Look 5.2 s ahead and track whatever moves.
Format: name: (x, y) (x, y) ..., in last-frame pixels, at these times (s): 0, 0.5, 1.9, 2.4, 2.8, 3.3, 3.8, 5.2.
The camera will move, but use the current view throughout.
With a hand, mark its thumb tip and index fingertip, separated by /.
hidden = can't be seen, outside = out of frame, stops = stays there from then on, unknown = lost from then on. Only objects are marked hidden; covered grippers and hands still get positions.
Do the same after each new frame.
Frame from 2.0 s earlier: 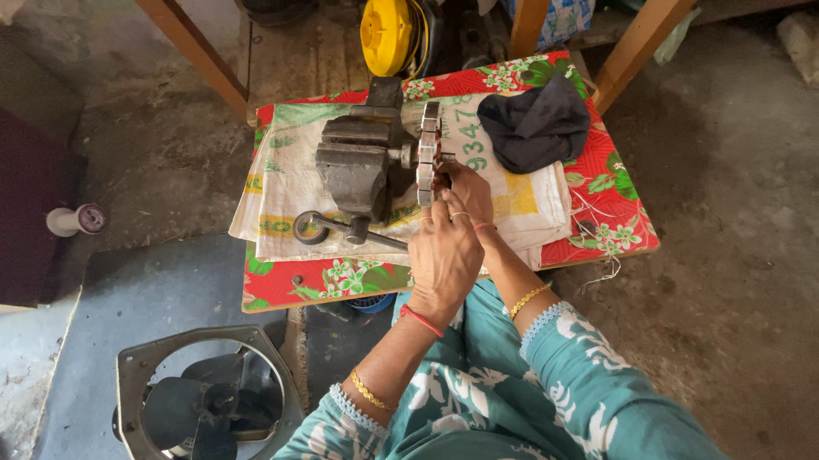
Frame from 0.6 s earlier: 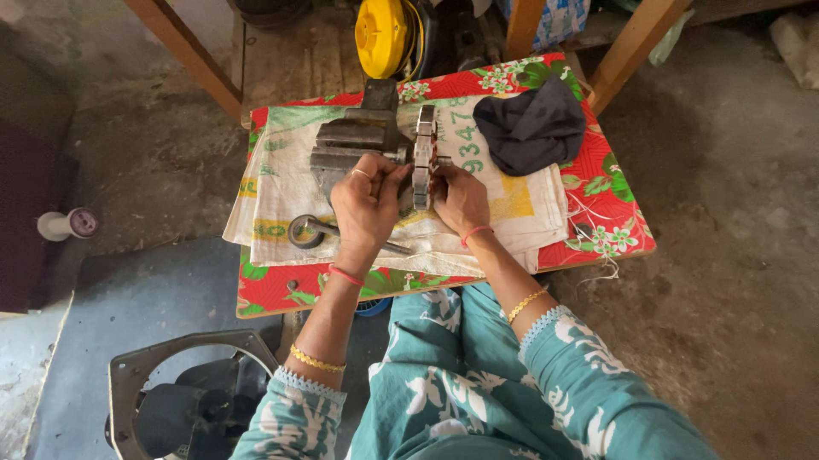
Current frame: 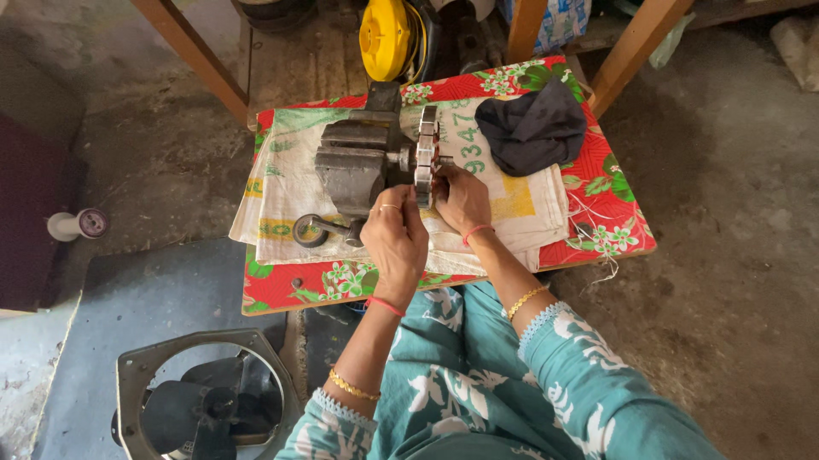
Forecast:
thin copper wire: (413, 184) hidden hidden (412, 168) (411, 184) (412, 186) (419, 207) hidden
left hand: (409, 192)/(409, 190) (433, 222)/(429, 215) (414, 153)/(414, 149) (407, 174)/(404, 181) (407, 199)/(406, 211) (403, 192)/(405, 188) (420, 213)/(415, 196) (440, 163)/(440, 161)

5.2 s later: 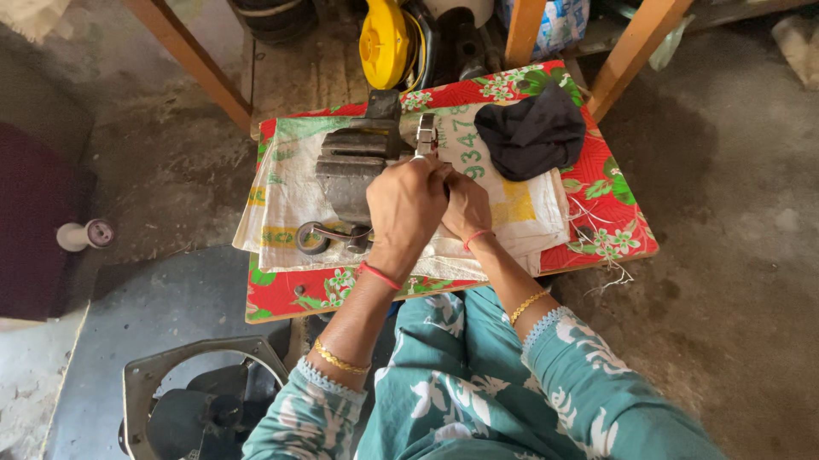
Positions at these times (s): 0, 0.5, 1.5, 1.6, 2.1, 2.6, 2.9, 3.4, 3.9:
thin copper wire: hidden (434, 162) (413, 173) (410, 174) (402, 226) (393, 242) (382, 223) (417, 198) (431, 189)
left hand: (439, 169)/(439, 167) (430, 167)/(426, 164) (406, 175)/(400, 177) (405, 177)/(396, 183) (389, 231)/(387, 239) (381, 247)/(372, 253) (361, 233)/(356, 238) (403, 205)/(409, 168) (403, 202)/(404, 158)
right hand: (435, 182)/(441, 183) (439, 184)/(438, 182) (438, 167)/(438, 147) (417, 176)/(412, 153) (409, 193)/(405, 166) (401, 208)/(405, 200) (403, 220)/(403, 212) (427, 202)/(429, 198) (440, 188)/(446, 189)

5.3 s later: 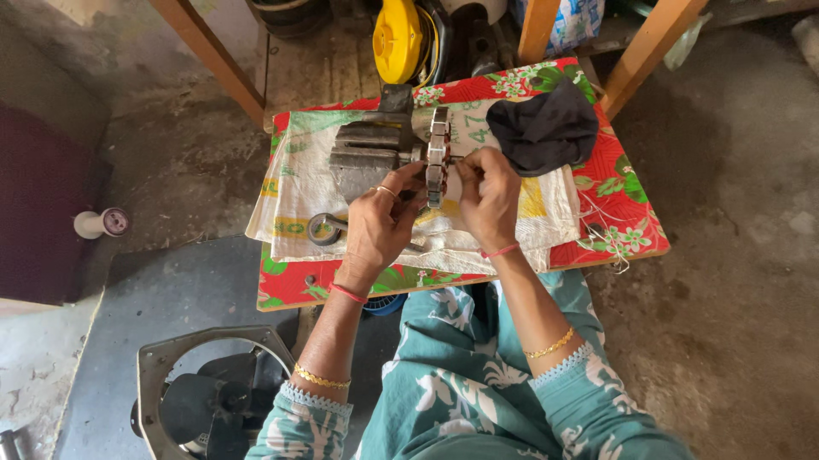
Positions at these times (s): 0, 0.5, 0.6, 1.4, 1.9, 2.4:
thin copper wire: (450, 164) (459, 174) (446, 160) (412, 166) (399, 165) (371, 192)
left hand: (422, 200)/(419, 162) (452, 191)/(446, 181) (429, 165)/(434, 163) (374, 170)/(367, 188) (344, 173)/(338, 191) (351, 197)/(345, 218)
right hand: (461, 162)/(468, 166) (461, 141)/(460, 147) (455, 145)/(457, 150) (457, 162)/(456, 160) (471, 167)/(465, 157) (386, 226)/(386, 186)

